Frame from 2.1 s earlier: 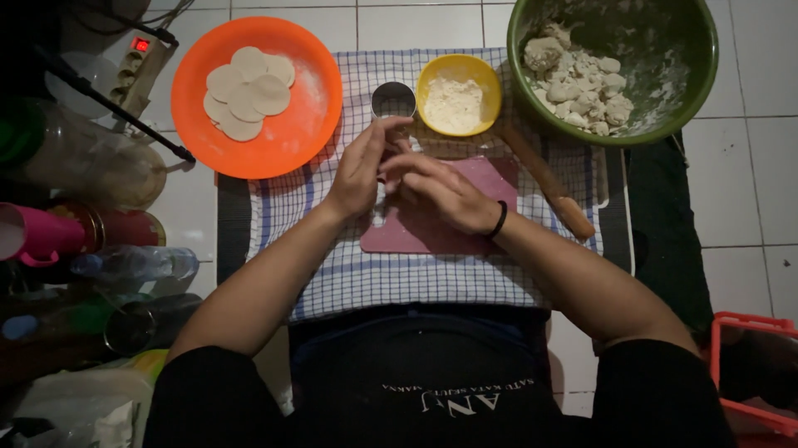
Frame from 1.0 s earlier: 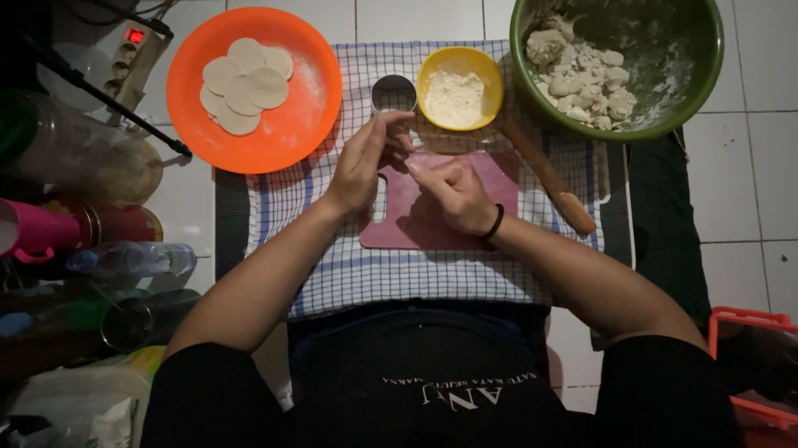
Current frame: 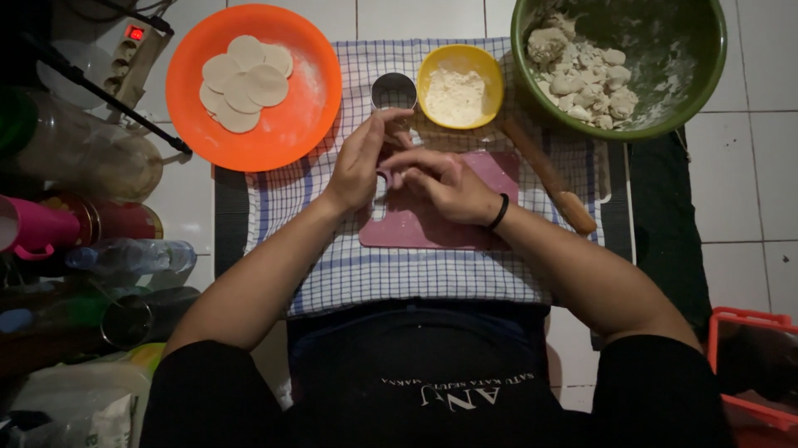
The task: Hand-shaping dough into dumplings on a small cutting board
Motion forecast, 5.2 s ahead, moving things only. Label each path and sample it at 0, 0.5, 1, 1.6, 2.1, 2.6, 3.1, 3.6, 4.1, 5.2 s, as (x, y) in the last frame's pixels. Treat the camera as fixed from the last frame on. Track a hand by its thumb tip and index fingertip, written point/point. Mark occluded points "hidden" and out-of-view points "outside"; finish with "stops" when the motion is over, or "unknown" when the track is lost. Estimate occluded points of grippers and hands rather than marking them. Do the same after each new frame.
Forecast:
right hand: (402, 178)/(380, 168) (404, 178)/(422, 209) (404, 179)/(387, 182) (400, 185)/(383, 172) (406, 175)/(401, 191) (411, 176)/(386, 175) (396, 181)/(385, 162) (404, 174)/(383, 159) (396, 186)/(418, 212) (398, 178)/(383, 157)

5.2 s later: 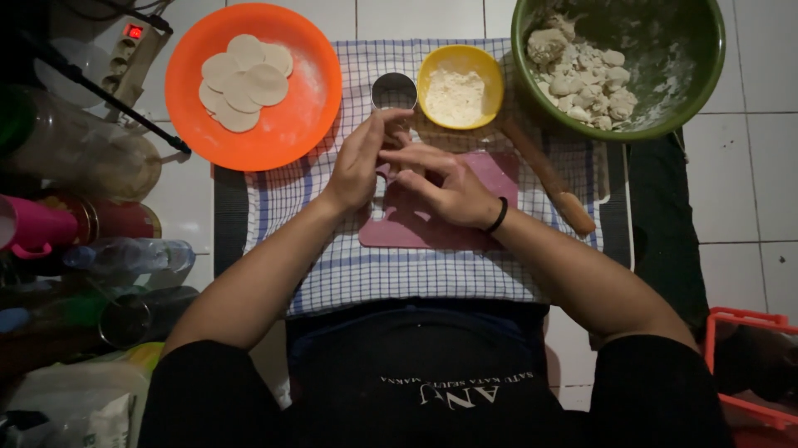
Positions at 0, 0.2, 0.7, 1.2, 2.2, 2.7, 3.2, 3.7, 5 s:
right hand: (399, 177)/(384, 157) (391, 186)/(385, 146) (392, 185)/(387, 150) (404, 170)/(382, 151) (394, 187)/(382, 159) (402, 172)/(399, 190) (412, 161)/(424, 201) (396, 182)/(381, 156) (398, 206)/(415, 221)

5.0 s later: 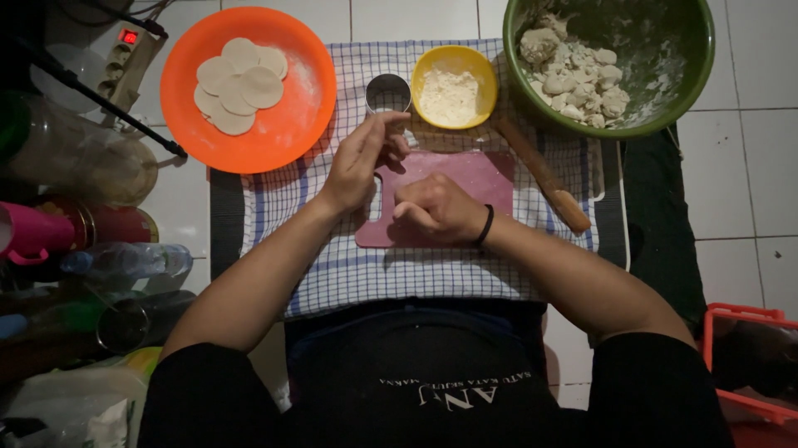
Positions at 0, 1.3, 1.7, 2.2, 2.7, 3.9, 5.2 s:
small white dough piece: hidden (421, 171) (416, 171) (410, 172) (403, 173) hidden (407, 191)
right hand: (394, 207)/(412, 221) (401, 179)/(402, 180) (407, 172)/(399, 188) (411, 168)/(381, 182) (387, 189)/(380, 177) (397, 176)/(384, 177) (386, 206)/(376, 183)

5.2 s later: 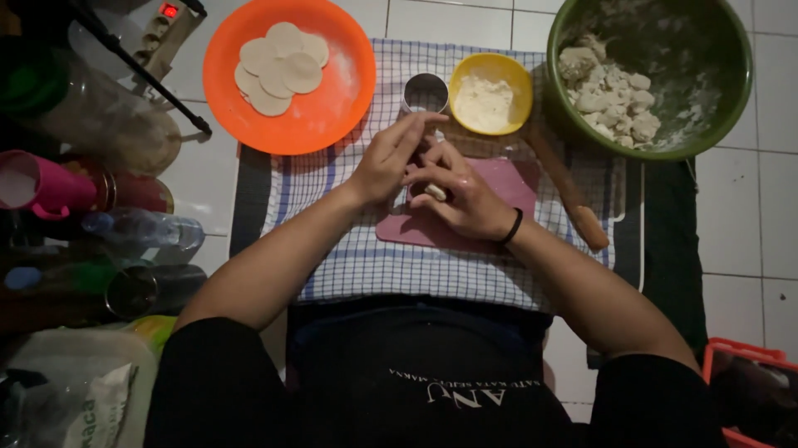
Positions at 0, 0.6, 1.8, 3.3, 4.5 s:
small white dough piece: (435, 192) hidden (430, 181) (425, 174) (425, 173)

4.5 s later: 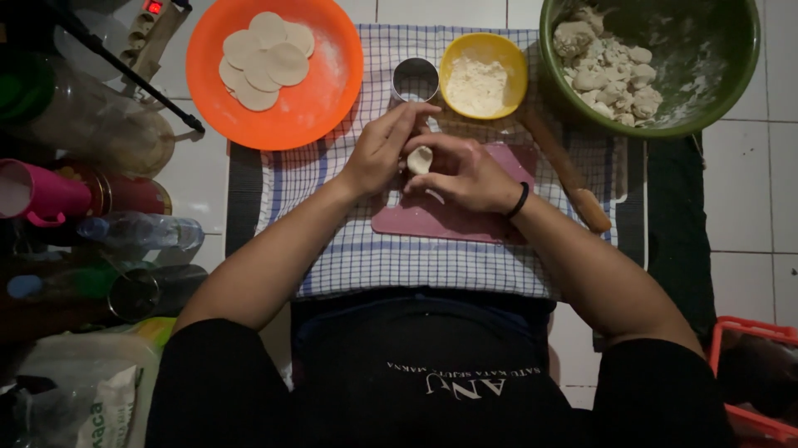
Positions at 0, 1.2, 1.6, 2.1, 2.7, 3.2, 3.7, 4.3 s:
small white dough piece: (419, 159) (420, 161) (425, 164) (424, 168) (414, 164) (425, 163) (443, 148) (427, 166)
right hand: (407, 190)/(399, 154) (425, 164)/(408, 146) (426, 179)/(415, 160) (414, 175)/(407, 174) (407, 187)/(396, 158) (422, 165)/(409, 167) (427, 169)/(424, 142) (417, 174)/(412, 174)

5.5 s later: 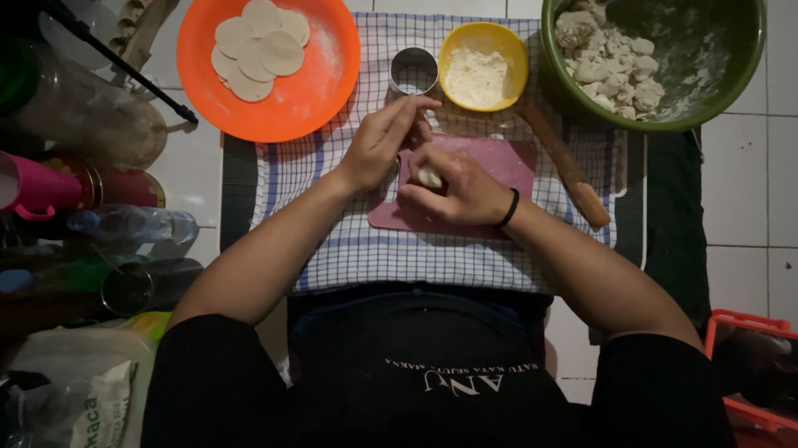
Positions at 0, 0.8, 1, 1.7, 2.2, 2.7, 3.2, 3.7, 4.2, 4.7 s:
small white dough piece: (429, 177) (446, 175) (447, 171) (437, 174) (426, 161) (435, 169) (428, 157) (430, 161) (423, 159) hidden
right hand: (405, 191)/(409, 176) (424, 162)/(435, 187) (425, 162)/(434, 184) (408, 178)/(418, 171) (412, 169)/(403, 149) (410, 178)/(413, 170) (415, 166)/(399, 148) (417, 170)/(408, 159) (414, 170)/(402, 161) (413, 174)/(406, 177)

